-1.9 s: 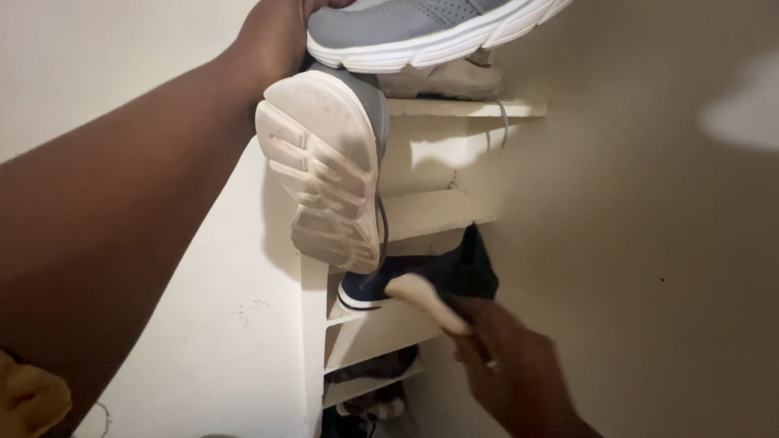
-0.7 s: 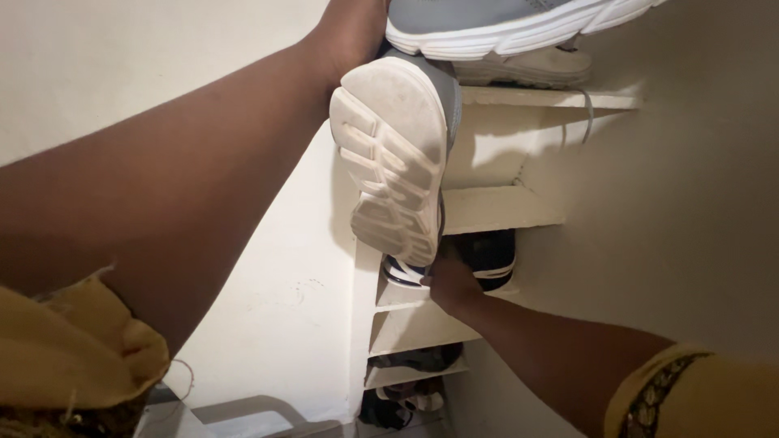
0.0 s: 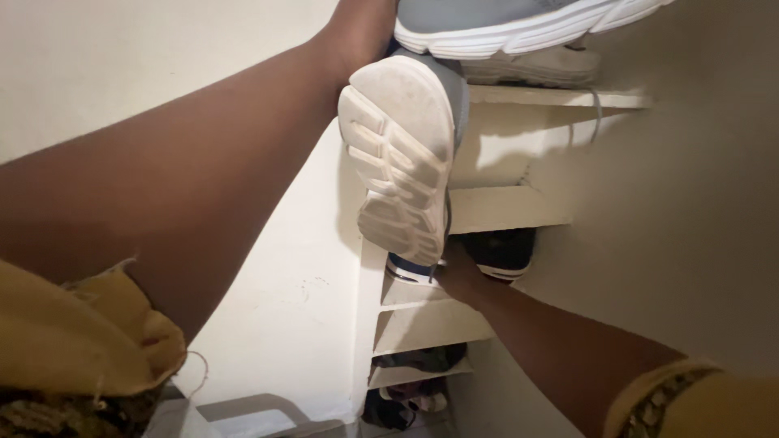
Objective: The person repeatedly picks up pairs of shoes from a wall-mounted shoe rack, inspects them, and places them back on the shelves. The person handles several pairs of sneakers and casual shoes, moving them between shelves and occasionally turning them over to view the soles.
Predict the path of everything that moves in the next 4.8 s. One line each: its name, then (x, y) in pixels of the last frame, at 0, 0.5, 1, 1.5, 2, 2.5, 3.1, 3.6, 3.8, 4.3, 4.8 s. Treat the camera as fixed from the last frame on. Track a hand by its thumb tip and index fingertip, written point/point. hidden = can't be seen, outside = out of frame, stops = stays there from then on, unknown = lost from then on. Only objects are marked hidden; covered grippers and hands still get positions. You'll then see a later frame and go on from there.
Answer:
grey sneaker with white sole: (403, 158) (392, 138) (423, 132) (480, 171) (433, 161) stops
grey sneaker with white sole: (523, 24) outside outside outside outside (561, 136) (516, 101) (483, 107) (475, 113) (470, 103) (467, 116)
navy slip-on shoe: (493, 253) (464, 229) stops
left hand: outside outside outside outside outside/(453, 6) (464, 61)/(423, 66) (443, 34)/(410, 28) (444, 43)/(410, 35) (447, 42)/(415, 32) (446, 45)/(416, 35) (443, 49)/(409, 45)
right hand: (434, 270)/(430, 243) (452, 188)/(394, 243) (494, 195)/(472, 201) (544, 163)/(545, 166) (513, 183)/(507, 168) (543, 160)/(521, 176) (514, 101)/(488, 129) (488, 110)/(485, 143) (481, 113)/(482, 156) (479, 112)/(477, 145) (466, 162)/(479, 176)

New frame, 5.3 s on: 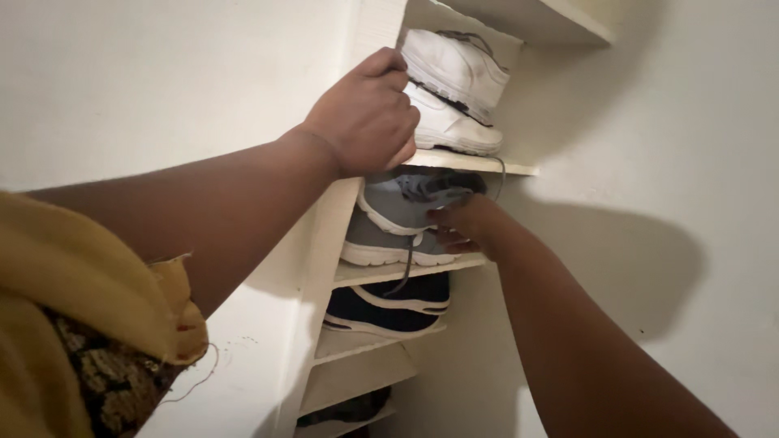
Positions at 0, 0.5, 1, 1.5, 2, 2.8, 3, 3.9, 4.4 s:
white lace-up shoe: (454, 73) (454, 73) (461, 75) (502, 53) (481, 250) (491, 308) (492, 310) (466, 354) (416, 358)
white lace-up shoe: (450, 128) (450, 128) (450, 128) (450, 128) (450, 128) (427, 102) (447, 106) (370, 338) (349, 372)
left hand: (407, 136)/(378, 133) (408, 139)/(383, 136) (408, 137)/(377, 134) (401, 129)/(367, 123) (403, 131)/(383, 107) (389, 115)/(394, 66) (424, 117)/(439, 68) (453, 344)/(447, 276) (422, 352)/(395, 326)
right hand: (428, 218)/(435, 220) (486, 136)/(493, 141) (474, 93)/(492, 55) (538, 84)/(573, 42) (529, 240)/(530, 218) (516, 275)/(511, 249) (516, 283)/(509, 257) (458, 297)/(479, 268) (448, 212)/(446, 188)

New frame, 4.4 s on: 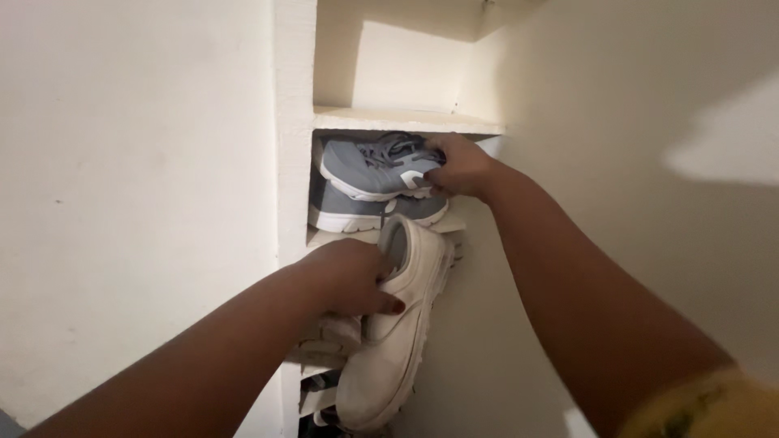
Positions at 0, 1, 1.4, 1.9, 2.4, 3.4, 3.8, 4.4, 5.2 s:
grey sneaker with white sole: (365, 214) (365, 214) (365, 214) (369, 202) (399, 172) (421, 19) (427, 29) (409, 13) (595, 13)
grey sneaker with white sole: (383, 168) (427, 65) (364, 87) (390, 78) stops
white lace-up shoe: (396, 322) (396, 350) (395, 343) (387, 349) (371, 356) (397, 324) (397, 324) (396, 320) (384, 325)
white lace-up shoe: (329, 338) (325, 374) (322, 368) (317, 382) (306, 394) (330, 345) (329, 346) (327, 355) (308, 361)
left hand: (399, 316)/(374, 293) (398, 333)/(361, 326) (394, 329)/(363, 313) (384, 346)/(355, 329) (374, 361)/(346, 342) (398, 314)/(366, 298) (396, 312)/(363, 299) (396, 323)/(362, 308) (396, 260)/(334, 310)
right hand: (425, 179)/(424, 155) (502, 61)/(511, 33) (413, 72)/(422, 39) (337, 231)/(332, 219) (370, 190)/(414, 179) (338, 35)/(356, 17) (352, 68)/(356, 45) (347, 79)/outside (674, 8)/(577, 19)

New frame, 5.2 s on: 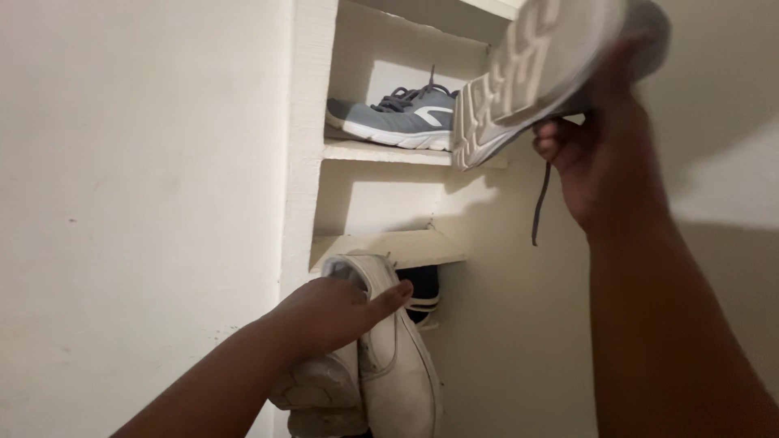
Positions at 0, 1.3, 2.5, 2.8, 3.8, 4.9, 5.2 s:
grey sneaker with white sole: (554, 75) (405, 140) (428, 79) (429, 69) (423, 44) (406, 94) (406, 94)
white lace-up shoe: (392, 353) (397, 304) (397, 352) (394, 350) (425, 310) (400, 300) (389, 298)
white lace-up shoe: (319, 389) (320, 319) (318, 369) (314, 367) (352, 322) (339, 314) (331, 313)
left hand: (402, 288)/(345, 339) (383, 211)/(346, 241) (397, 238)/(355, 289) (399, 237)/(358, 283) (416, 267)/(367, 278) (404, 292)/(367, 284) (397, 295)/(365, 276)
right hand: (634, 59)/(558, 63) (440, 225)/(435, 113) (443, 114)/(456, 70) (451, 104)/(444, 64) (455, 85)/(452, 35) (439, 159)/(455, 184) (383, 236)/(404, 253)

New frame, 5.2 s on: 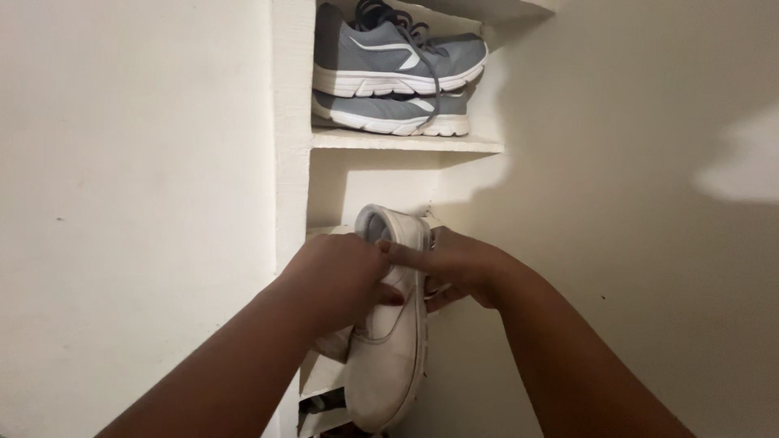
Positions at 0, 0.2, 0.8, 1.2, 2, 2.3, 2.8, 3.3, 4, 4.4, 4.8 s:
navy slip-on shoe: (429, 297) (429, 297) (429, 297) (429, 297) (429, 297) (429, 297) (429, 297) (429, 297) (403, 309) (399, 313) (385, 339)
white lace-up shoe: (389, 319) (415, 314) (382, 246) (396, 252) (371, 265) stops
white lace-up shoe: (331, 338) (350, 336) (322, 362) (340, 337) (344, 327) (348, 311) (394, 257) (376, 203) (373, 226) stops
left hand: (398, 304)/(366, 286) (396, 293)/(372, 279) (347, 290)/(332, 298) (358, 256)/(343, 265) (355, 250)/(339, 266) (358, 231)/(336, 254) (405, 203)/(388, 190) (351, 167)/(348, 143) (364, 181)/(348, 156) (363, 186)/(346, 158) (377, 206)/(360, 160)
right hand: (381, 245)/(404, 258) (424, 241)/(437, 260) (424, 208)/(420, 228) (402, 222)/(430, 245) (359, 252)/(361, 243) (383, 280)/(393, 271) (428, 220)/(418, 226) (391, 179)/(391, 187) (424, 298)/(430, 311) (426, 301)/(436, 318) (442, 331)/(457, 349)

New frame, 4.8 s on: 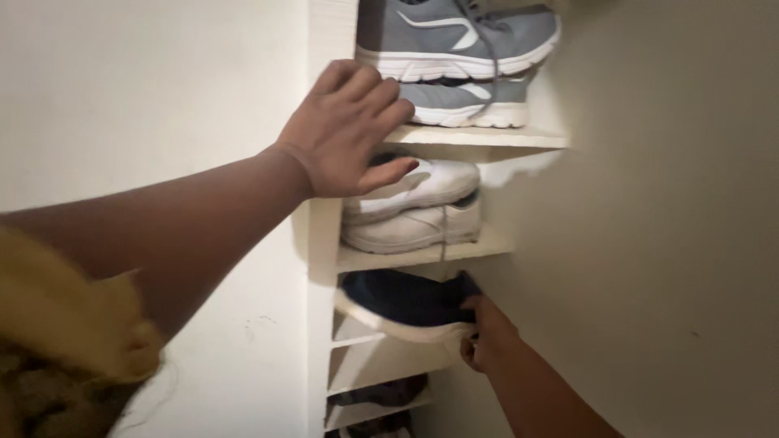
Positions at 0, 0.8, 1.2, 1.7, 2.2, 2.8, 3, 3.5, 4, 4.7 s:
navy slip-on shoe: (410, 305) (426, 150) (412, 180) (390, 160) hidden (386, 364) (356, 378) (362, 414) outside outside
navy slip-on shoe: (399, 293) (398, 287) (408, 283) (413, 292) (526, 240) (437, 239) (427, 261) (421, 326) (384, 419) (367, 437)
white lace-up shoe: (414, 186) (414, 186) (414, 186) (414, 186) (414, 186) (414, 186) (414, 186) (392, 196) (428, 335) (399, 305)
left hand: (414, 164)/(397, 111) (436, 30)/(418, 37) (426, 67)/(410, 55) (417, 104)/(413, 52) (421, 185)/(418, 123) (426, 299)/(416, 238) (405, 323)/(398, 270) (389, 392)/(386, 340) outside/(352, 419) outside
right hand: (469, 301)/(483, 321) (448, 261)/(450, 285) (460, 265)/(463, 283) (454, 277)/(472, 285) (524, 143)/(537, 116) (470, 169)/(448, 165) (412, 177)/(405, 155) (388, 200)/(379, 169) (427, 339)/(409, 310) (394, 319)/(390, 291)

